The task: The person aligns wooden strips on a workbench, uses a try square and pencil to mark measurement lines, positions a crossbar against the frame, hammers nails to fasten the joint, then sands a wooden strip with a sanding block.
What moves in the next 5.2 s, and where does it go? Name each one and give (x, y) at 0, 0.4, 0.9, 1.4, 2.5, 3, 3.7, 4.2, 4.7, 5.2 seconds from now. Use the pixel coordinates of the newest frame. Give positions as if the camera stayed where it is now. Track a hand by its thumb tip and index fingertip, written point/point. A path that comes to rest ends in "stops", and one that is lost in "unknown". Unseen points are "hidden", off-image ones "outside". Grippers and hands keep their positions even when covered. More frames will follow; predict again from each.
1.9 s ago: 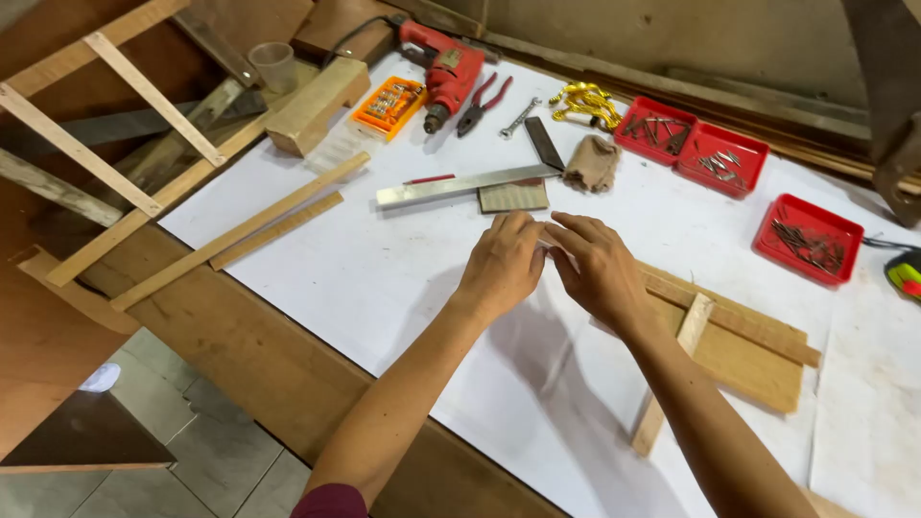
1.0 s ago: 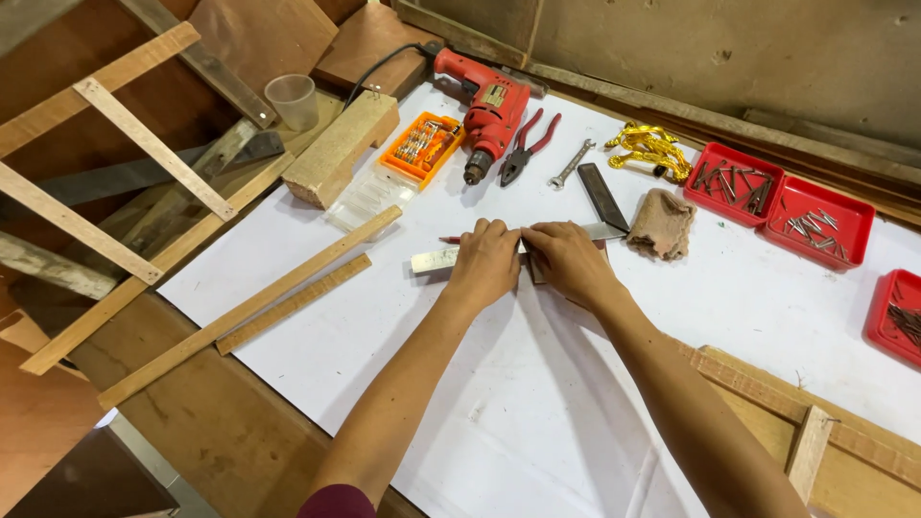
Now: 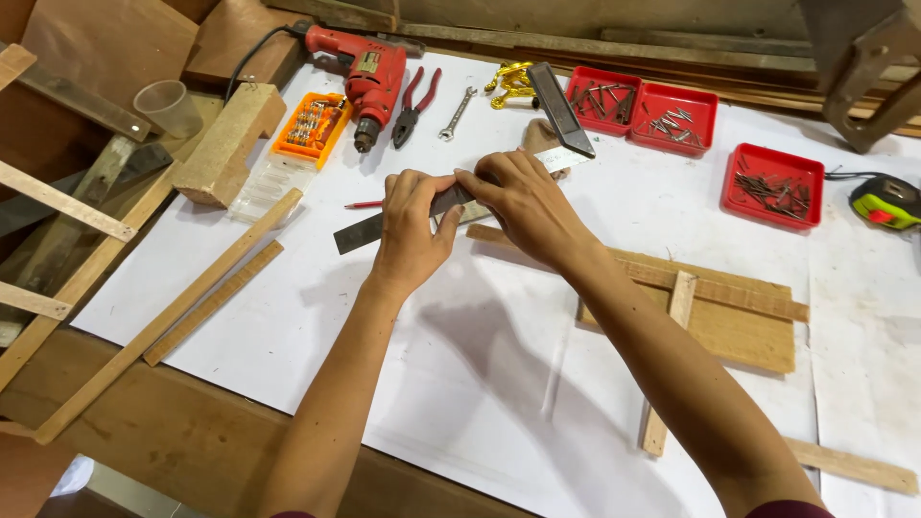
metal try square with dark handle: (468, 194) (573, 262) (658, 376) (688, 462) (688, 509) stops
T-shaped frame of joined wooden strips: (662, 279) (662, 279) (662, 279) (662, 279) (662, 291) (672, 296) (708, 303) (715, 302) (710, 300) (720, 306)
left hand: (458, 213)/(454, 182) (549, 278)/(552, 247) (633, 393)/(642, 368) (673, 485)/(680, 457) (644, 317)/(660, 283) (662, 297)/(671, 287) (694, 305)/(700, 289) (682, 301)/(698, 289) (679, 301)/(695, 288) (684, 312)/(697, 292)
right hand: (487, 200)/(456, 176) (593, 274)/(559, 237) (665, 402)/(647, 361) (705, 505)/(691, 461) (739, 333)/(734, 297) (764, 319)/(749, 294) (789, 331)/(792, 305) (740, 366)/(754, 319) stops

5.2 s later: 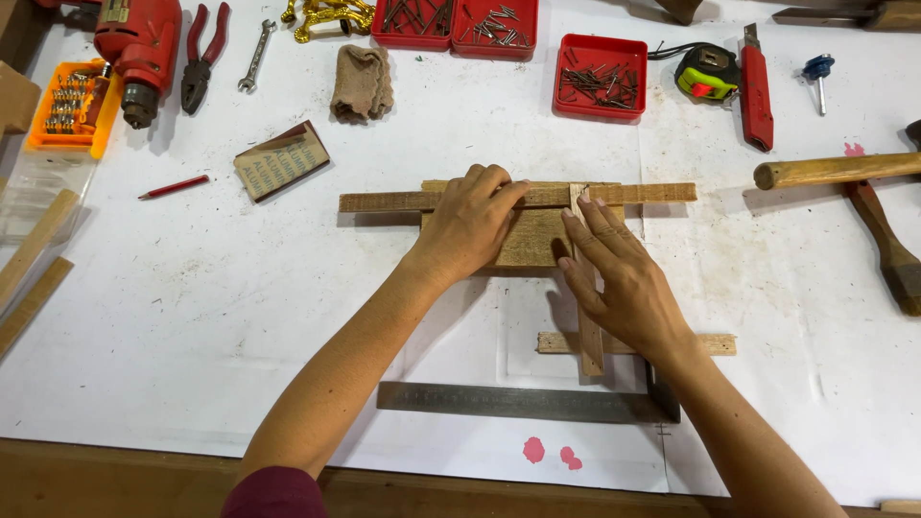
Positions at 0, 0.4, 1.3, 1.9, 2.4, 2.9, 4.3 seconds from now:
short pale wooden strip: (636, 344) (636, 344) (642, 350) (642, 353) (630, 351) (599, 347) (602, 347)
left hand: (513, 212)/(521, 188) (499, 261)/(506, 234) (546, 370)/(550, 356) (531, 357)/(545, 343) (531, 349)/(537, 348) (499, 349)/(508, 336) (554, 469)/(530, 417)
right hand: (563, 263)/(566, 211) (524, 305)/(520, 250) (607, 376)/(598, 345) (577, 389)/(571, 360) (577, 385)/(570, 353) (573, 388)/(568, 359) (574, 486)/(574, 434)

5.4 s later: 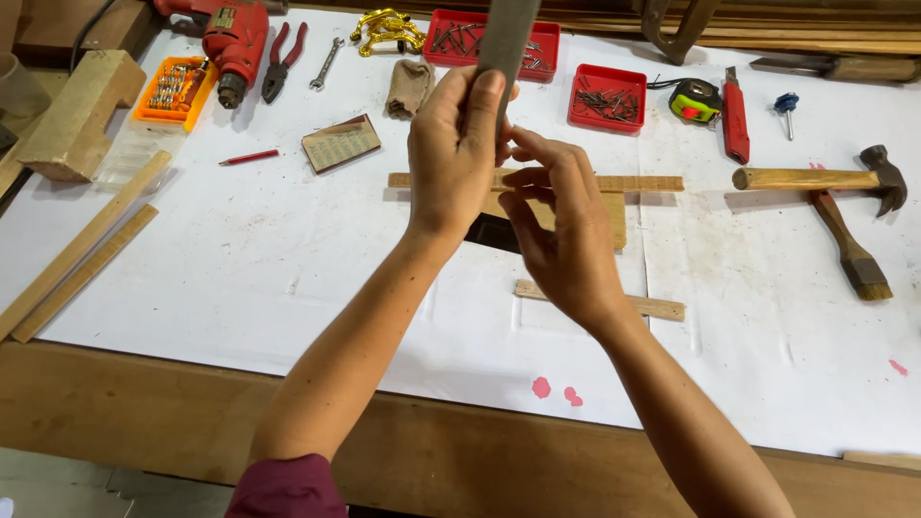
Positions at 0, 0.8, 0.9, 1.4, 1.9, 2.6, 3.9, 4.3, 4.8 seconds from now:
metal try square with dark handle: (492, 79) (523, 193) (519, 189) (486, 186) (480, 191) (476, 192) (476, 201) stops
left hand: (494, 78)/(512, 88) (513, 207)/(536, 183) (503, 202)/(527, 179) (479, 202)/(499, 177) (473, 209)/(491, 184) (469, 207)/(486, 183) (468, 208)/(476, 187) (470, 205)/(473, 190) (473, 207)/(479, 183)
right hand: (503, 198)/(514, 131) (611, 198)/(605, 183) (593, 206)/(592, 189) (534, 231)/(551, 185) (532, 233)/(547, 187) (528, 236)/(545, 188) (525, 241)/(535, 196) (525, 241)/(532, 196) (527, 227)/(540, 191)

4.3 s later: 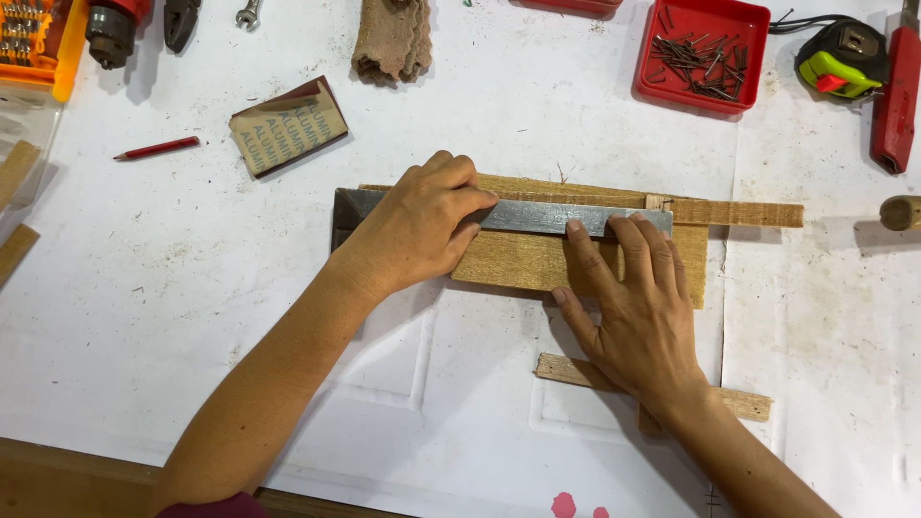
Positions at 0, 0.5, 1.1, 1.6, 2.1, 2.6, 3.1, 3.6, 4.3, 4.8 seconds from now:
metal try square with dark handle: (492, 214) (498, 208) (496, 191) stops
red pencil: (157, 148) (157, 148) (157, 148) (157, 148) (157, 148) (157, 148) (157, 148) (157, 148) (172, 126) (187, 120)
T-shaped frame of joined wooden strips: (604, 201) (604, 201) (609, 173) stops
short pale wooden strip: (652, 387) (652, 387) (652, 387) (652, 387) (652, 387) (683, 387) (643, 377) stops
left hand: (480, 231)/(485, 207) (484, 232)/(494, 198) (551, 233)/(572, 197) (623, 261)/(657, 226) (613, 357)/(626, 348) (625, 383)/(623, 367) (548, 277)/(559, 247) (302, 210)/(297, 176) (154, 132)/(163, 128) (176, 142)/(186, 127)
right hand: (557, 293)/(574, 226) (562, 275)/(586, 219) (641, 264)/(647, 212) (650, 322)/(659, 267) (734, 399)/(737, 358) (711, 392)/(705, 375) (643, 327)/(661, 293) (322, 221)/(295, 177) (178, 131)/(172, 122) (205, 144)/(190, 120)

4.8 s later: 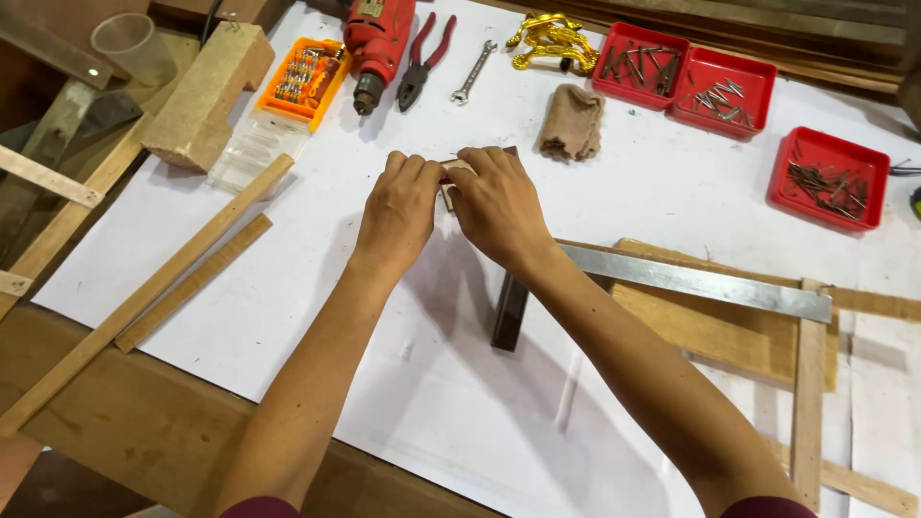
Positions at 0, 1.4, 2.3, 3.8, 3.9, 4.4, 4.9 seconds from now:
metal try square with dark handle: (662, 275) (641, 277) (645, 286) stops
red pencil: (443, 174) (701, 269) (651, 264) (650, 250) stops
T-shaped frame of joined wooden strips: (763, 282) (739, 287) (748, 296) stops
left hand: (424, 188)/(438, 178) (702, 301)/(708, 285) (651, 293)/(687, 256) (671, 259)/(668, 264) stops
right hand: (453, 194)/(449, 174) (710, 317)/(725, 263) (713, 315)/(716, 272) (700, 320)/(692, 280) (716, 324)/(697, 278) (679, 325)/(683, 278) (683, 326)/(695, 290)

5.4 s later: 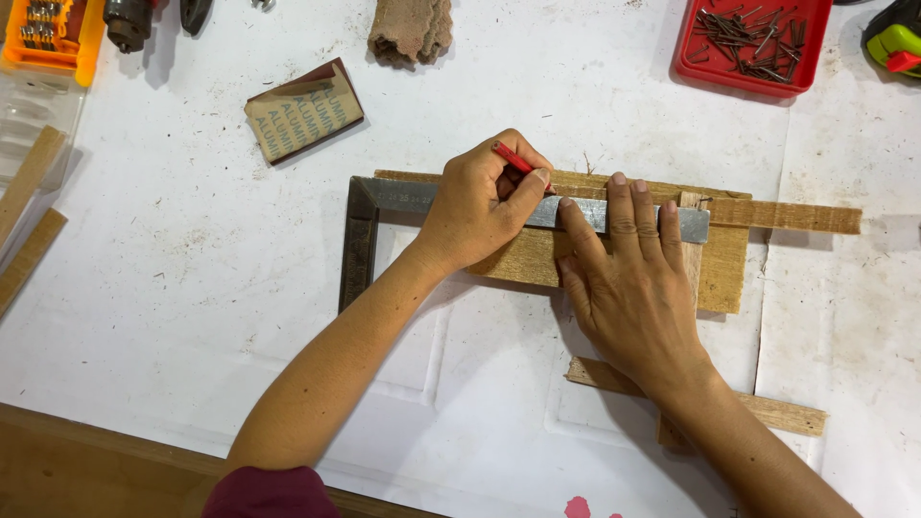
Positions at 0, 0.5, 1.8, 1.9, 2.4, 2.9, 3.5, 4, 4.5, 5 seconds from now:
metal try square with dark handle: (525, 210) (525, 210) (528, 210) (527, 212) (530, 210) (530, 211) (522, 208) (521, 208) (518, 223) (483, 242)
red pencil: (522, 165) (522, 165) (524, 163) (527, 165) (524, 160) (524, 160) (515, 149) (515, 161) (495, 201) (424, 192)
left hand: (543, 175)/(540, 184) (544, 175)/(541, 183) (547, 172)/(543, 179) (548, 173)/(544, 182) (548, 171)/(544, 179) (547, 171)/(543, 178) (541, 156)/(542, 155) (534, 168)/(540, 163) (519, 206)/(522, 201) (434, 200)/(441, 167)
right hand: (560, 260)/(567, 202) (560, 261)/(567, 204) (564, 263)/(571, 202) (564, 263)/(571, 202) (563, 261)/(569, 202) (564, 261)/(571, 202) (565, 250)/(577, 197) (569, 254)/(591, 192) (557, 271)/(579, 203) (471, 265)/(467, 182)

